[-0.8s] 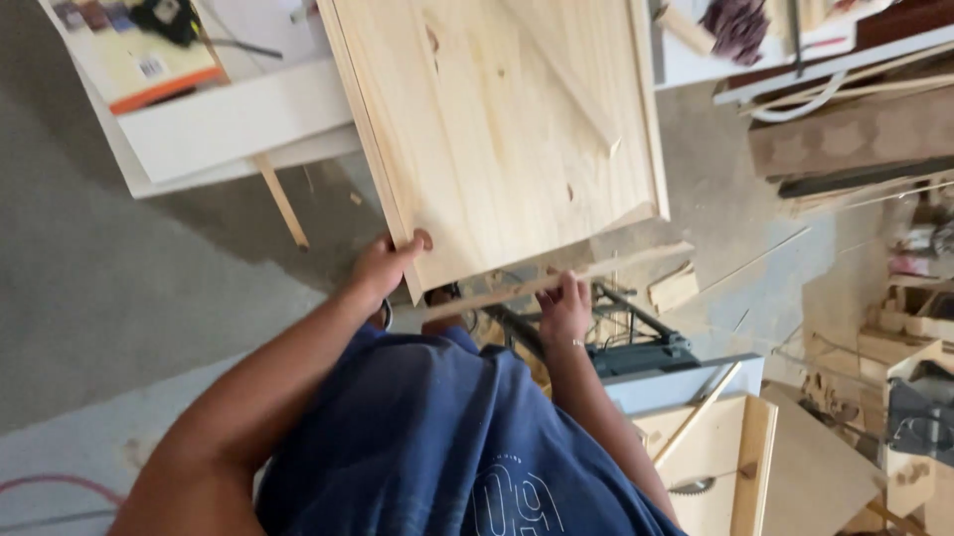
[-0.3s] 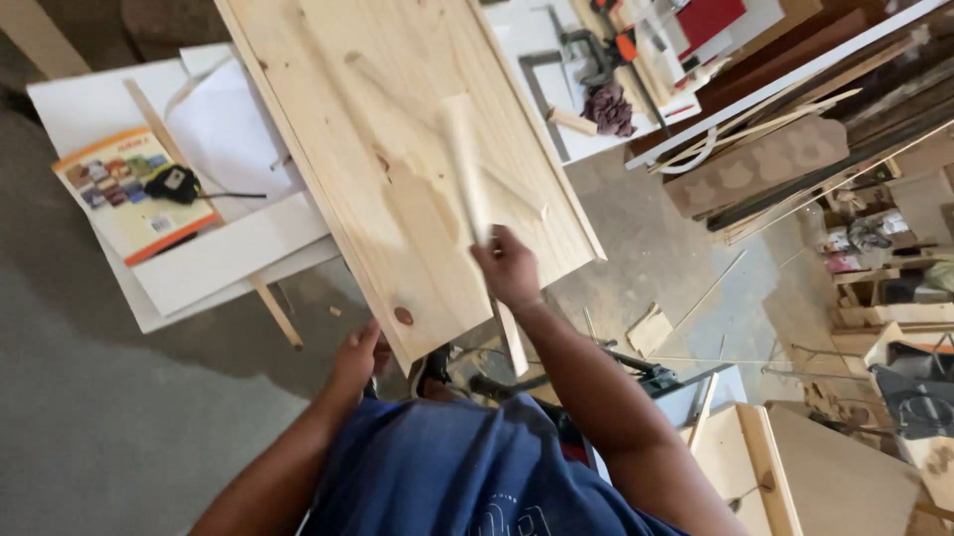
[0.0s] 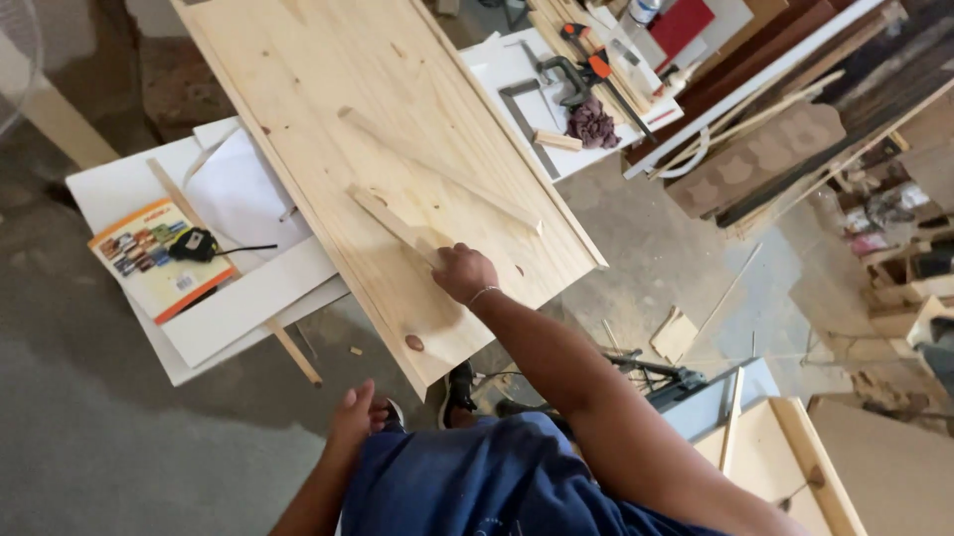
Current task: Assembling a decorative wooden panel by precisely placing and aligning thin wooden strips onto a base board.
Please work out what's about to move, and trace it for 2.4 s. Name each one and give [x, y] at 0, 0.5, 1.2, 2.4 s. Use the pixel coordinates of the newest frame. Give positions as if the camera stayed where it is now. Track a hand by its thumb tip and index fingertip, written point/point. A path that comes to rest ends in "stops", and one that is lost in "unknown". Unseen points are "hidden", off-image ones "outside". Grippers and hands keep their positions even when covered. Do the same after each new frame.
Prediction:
thin pine wood strip: [435, 255] [449, 275] stops
thin pine wood strip: [440, 170] [440, 170] [469, 196] outside
left hand: [369, 382]/[376, 392] [338, 405]/[341, 409] [351, 389]/[355, 393] outside
right hand: [439, 269]/[441, 266] [472, 239]/[483, 218] [510, 271]/[516, 272] outside

